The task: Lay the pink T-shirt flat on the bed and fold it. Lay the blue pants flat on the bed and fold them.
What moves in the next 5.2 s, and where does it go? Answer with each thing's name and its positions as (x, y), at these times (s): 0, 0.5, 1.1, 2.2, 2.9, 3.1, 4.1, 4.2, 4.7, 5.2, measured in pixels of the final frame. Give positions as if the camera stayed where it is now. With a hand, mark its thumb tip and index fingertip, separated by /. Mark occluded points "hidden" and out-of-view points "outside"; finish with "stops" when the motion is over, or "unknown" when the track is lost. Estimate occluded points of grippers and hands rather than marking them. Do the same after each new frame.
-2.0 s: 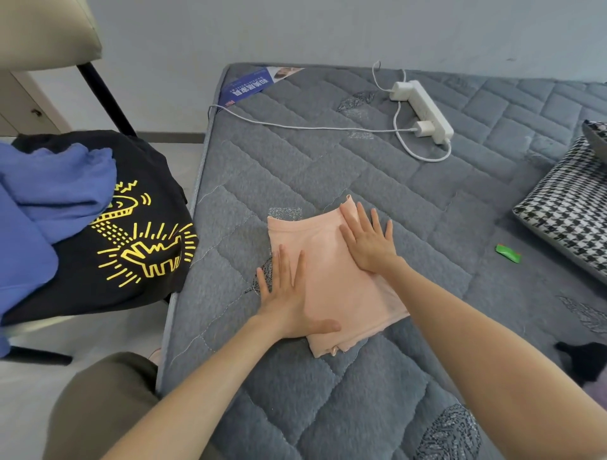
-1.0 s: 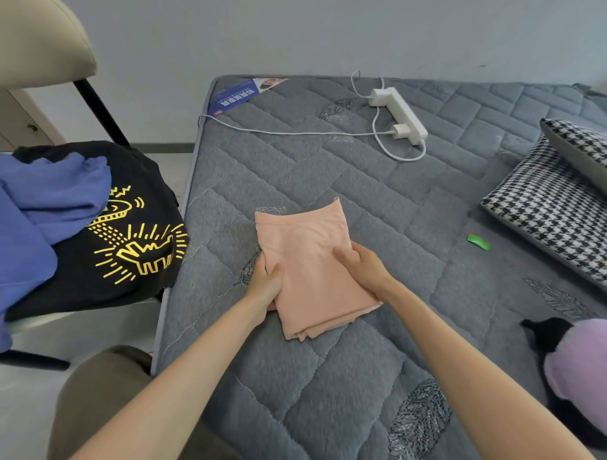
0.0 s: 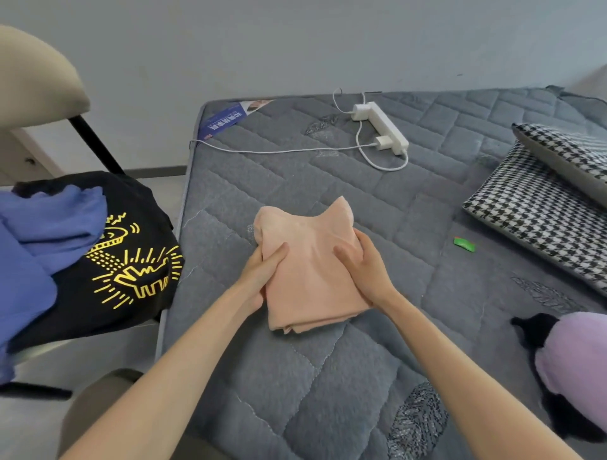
pink T-shirt: (310, 268) (264, 295) (252, 289) (342, 244) (371, 271) (373, 267) (373, 267) (373, 267) (373, 267) hidden
blue pants: (19, 289) (19, 289) (19, 289) (19, 289) (19, 289) (19, 289) (19, 289) (19, 289) (19, 289) outside
left hand: (288, 243)/(284, 241) (234, 273)/(233, 275) (206, 248)/(203, 239) (306, 214)/(302, 202) (349, 280)/(334, 242) (354, 293)/(342, 259) (195, 261)/(196, 236) (142, 270)/(143, 245) outside outside
right hand: (333, 245)/(344, 228) (280, 268)/(290, 278) (264, 265)/(278, 261) (378, 213)/(357, 235) (408, 259)/(405, 244) (370, 267)/(365, 245) (267, 231)/(260, 219) (224, 235)/(216, 222) outside outside

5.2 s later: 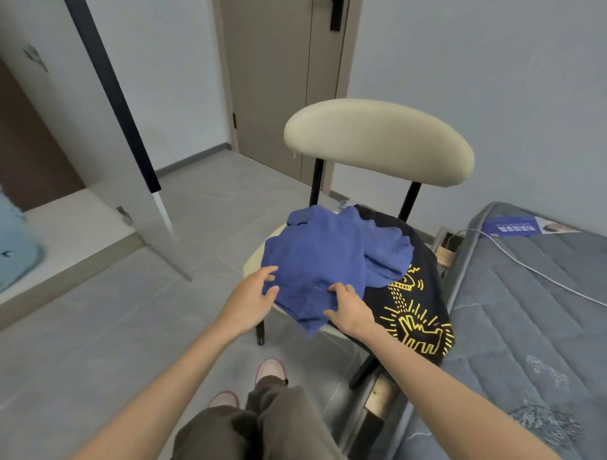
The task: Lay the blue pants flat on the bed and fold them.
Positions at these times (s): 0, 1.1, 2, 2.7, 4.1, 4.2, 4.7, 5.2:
blue pants: (313, 264) (245, 219) (268, 222) (278, 213) (253, 266) (229, 285) (181, 281) (211, 284)
left hand: (274, 286)/(274, 265) (179, 120)/(186, 132) outside (273, 162)/(273, 170) (191, 172)/(200, 179) (175, 145)/(179, 163) (125, 104)/(147, 120) (163, 173)/(142, 92)
right hand: (325, 308)/(331, 290) outside (212, 113)/(232, 137) outside (271, 147)/(265, 156) (260, 199)/(268, 170) (230, 135)/(217, 134) (156, 54)/(117, 44)

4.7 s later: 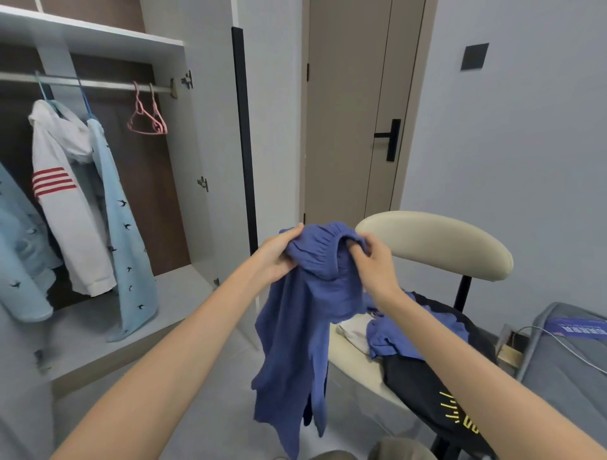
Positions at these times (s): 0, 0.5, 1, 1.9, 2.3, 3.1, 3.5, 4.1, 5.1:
blue pants: (303, 318) (322, 320) (327, 335) (295, 303) (282, 314) (283, 314) (280, 323) (289, 331) (298, 329)
left hand: (304, 225)/(310, 231) (316, 255)/(311, 220) (273, 235)/(273, 241) (237, 194)/(232, 204) (267, 203)/(265, 216) (216, 212)/(214, 220) (240, 219)/(244, 226) (280, 230)/(279, 240) (299, 226)/(306, 241)
right hand: (350, 240)/(346, 239) (329, 210)/(320, 209) (335, 268)/(342, 264) (331, 185)/(343, 204) (292, 202)/(302, 222) (355, 217)/(352, 222) (338, 224)/(335, 218) (312, 237)/(313, 244) (300, 243)/(303, 238)

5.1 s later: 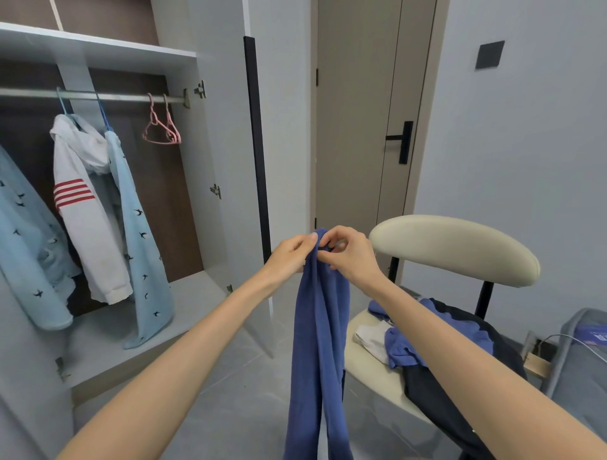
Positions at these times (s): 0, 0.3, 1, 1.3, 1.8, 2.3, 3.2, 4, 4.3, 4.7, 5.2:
blue pants: (319, 341) (323, 343) (311, 333) (305, 335) (298, 347) (299, 344) (292, 305) (552, 382) outside outside outside
left hand: (317, 235)/(324, 250) (313, 242)/(317, 255) (286, 217)/(296, 215) (283, 214)/(294, 216) (269, 229)/(284, 228) (252, 226)/(267, 222) (274, 189)/(285, 199) outside outside unknown
right hand: (318, 252)/(321, 247) (316, 260)/(326, 247) (321, 271)/(315, 243) (307, 281)/(319, 276) (300, 283)/(313, 272) (315, 248)/(317, 238) (353, 196)/(346, 194) outside outside unknown

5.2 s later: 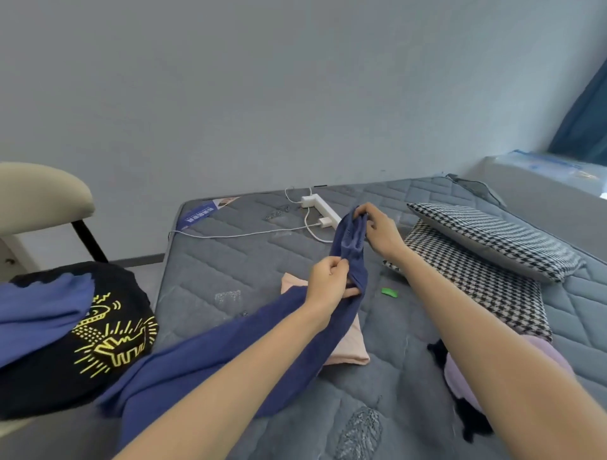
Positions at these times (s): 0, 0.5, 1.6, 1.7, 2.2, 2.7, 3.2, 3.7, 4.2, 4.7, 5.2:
blue pants: (242, 346) (232, 366) (251, 366) (250, 366) (243, 369) (239, 366) (241, 368) (240, 363) (247, 359) (244, 355) (241, 355)
left hand: (343, 262)/(351, 267) (298, 361)/(301, 362) (228, 357)/(232, 344) (216, 352)/(221, 346) (170, 356)/(172, 348) (170, 359)/(164, 361) (148, 344)/(146, 349) (157, 320)/(157, 321) (184, 351)/(184, 327) (231, 333)/(229, 325) (288, 358)/(284, 329)
right hand: (368, 224)/(355, 219) (294, 300)/(283, 305) (341, 312)/(346, 319) (337, 317)/(346, 310) (239, 318)/(237, 317) (226, 315)/(226, 315) (228, 319)/(225, 321) (236, 306)/(230, 308) (217, 334)/(223, 312) (295, 300)/(291, 290) (339, 326)/(348, 340)

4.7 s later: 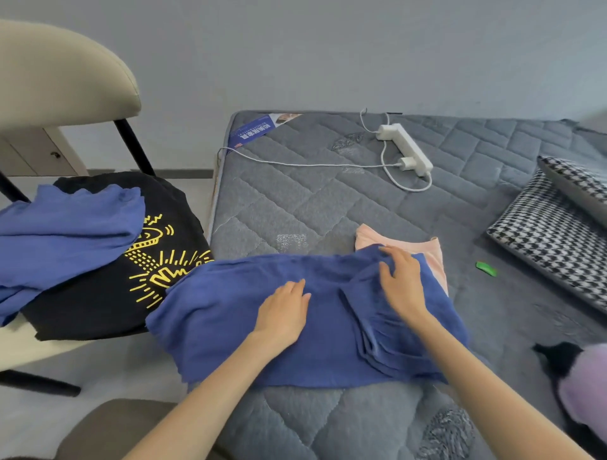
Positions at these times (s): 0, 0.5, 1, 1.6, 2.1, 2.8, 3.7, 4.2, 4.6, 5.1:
blue pants: (318, 318) (312, 315) (311, 319) (279, 324) (279, 324) (278, 318) (274, 316) (275, 320) (273, 321) (271, 327)
left hand: (306, 291)/(299, 278) (371, 333)/(367, 296) (309, 302)/(311, 280) (265, 294)/(265, 307) (270, 272)/(270, 274) (272, 279)/(263, 262) (318, 380)/(312, 356) (322, 380)/(311, 351) (314, 378)/(306, 351) (259, 375)/(256, 364)
right hand: (386, 265)/(380, 251) (435, 305)/(441, 323) (401, 282)/(392, 285) (344, 287)/(338, 274) (338, 263)/(334, 264) (341, 271)/(339, 263) (361, 367)/(356, 361) (369, 366)/(364, 365) (370, 394)/(376, 401) (293, 413)/(298, 390)

